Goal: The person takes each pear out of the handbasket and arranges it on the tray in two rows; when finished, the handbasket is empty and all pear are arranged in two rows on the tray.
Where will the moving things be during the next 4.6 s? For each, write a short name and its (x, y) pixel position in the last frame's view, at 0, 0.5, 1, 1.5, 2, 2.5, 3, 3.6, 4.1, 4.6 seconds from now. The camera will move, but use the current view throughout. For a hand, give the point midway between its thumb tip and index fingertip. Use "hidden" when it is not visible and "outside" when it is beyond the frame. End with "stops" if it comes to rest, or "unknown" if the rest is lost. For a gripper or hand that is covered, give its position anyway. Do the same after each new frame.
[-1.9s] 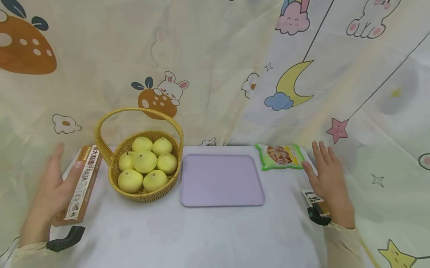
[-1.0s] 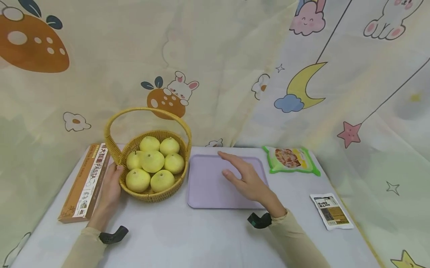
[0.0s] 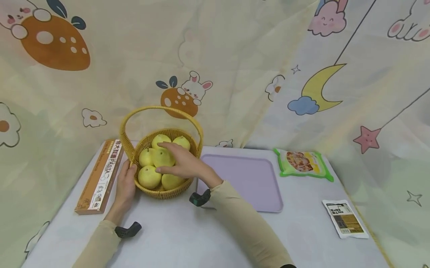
yellow pear: (163, 158) (163, 158) (161, 157) (159, 156) (165, 159) (179, 161) (201, 156) (216, 156) (213, 160) (212, 161)
right hand: (157, 158) (155, 158) (153, 156) (153, 158) (158, 159) (174, 161) (197, 155) (213, 154) (210, 159) (209, 160)

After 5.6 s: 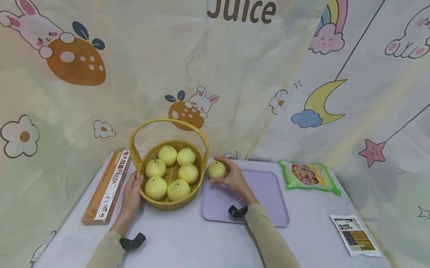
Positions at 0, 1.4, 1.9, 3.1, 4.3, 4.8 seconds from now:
right hand: (214, 170) (184, 178) (170, 184) (167, 193) (167, 192) (165, 189)

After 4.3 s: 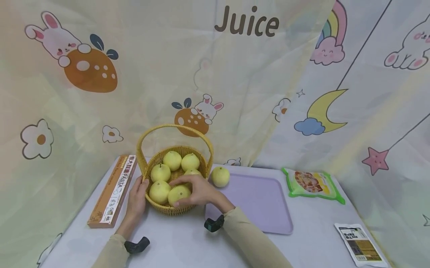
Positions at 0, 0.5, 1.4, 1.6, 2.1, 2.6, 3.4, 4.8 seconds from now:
yellow pear: (179, 196) (177, 195) (180, 191) (181, 188) (191, 182) (207, 179) (231, 175) (242, 176)
right hand: (172, 196) (170, 193) (173, 190) (176, 187) (186, 180) (202, 177) (227, 170) (241, 171)

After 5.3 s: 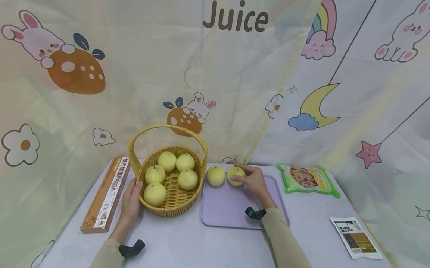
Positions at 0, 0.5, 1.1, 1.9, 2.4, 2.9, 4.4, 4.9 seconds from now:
right hand: (235, 171) (235, 171) (235, 170) (238, 159) (222, 165) (187, 184) (152, 189) (153, 196)

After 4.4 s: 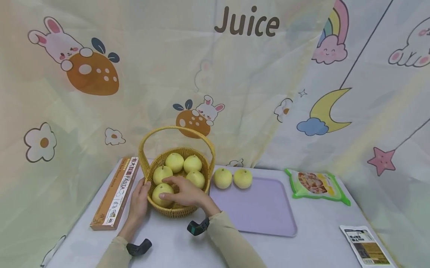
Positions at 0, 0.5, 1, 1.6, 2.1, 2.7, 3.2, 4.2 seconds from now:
yellow pear: (163, 195) (165, 197) (166, 197) (166, 191) (173, 186) (183, 184) (200, 179) (258, 163)
right hand: (161, 189) (161, 196) (160, 195) (160, 189) (169, 183) (180, 182) (198, 177) (258, 159)

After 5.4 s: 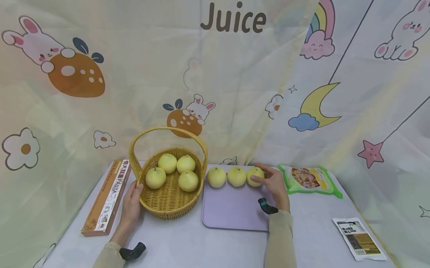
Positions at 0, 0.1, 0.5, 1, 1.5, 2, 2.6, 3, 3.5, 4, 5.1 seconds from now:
yellow pear: (188, 181) (188, 181) (188, 181) (188, 181) (188, 181) (188, 181) (186, 183) (186, 184) (182, 188) (183, 186) (189, 181)
right hand: (255, 172) (255, 172) (256, 172) (259, 168) (250, 153) (193, 172) (181, 182) (179, 186) (176, 192) (176, 188) (185, 181)

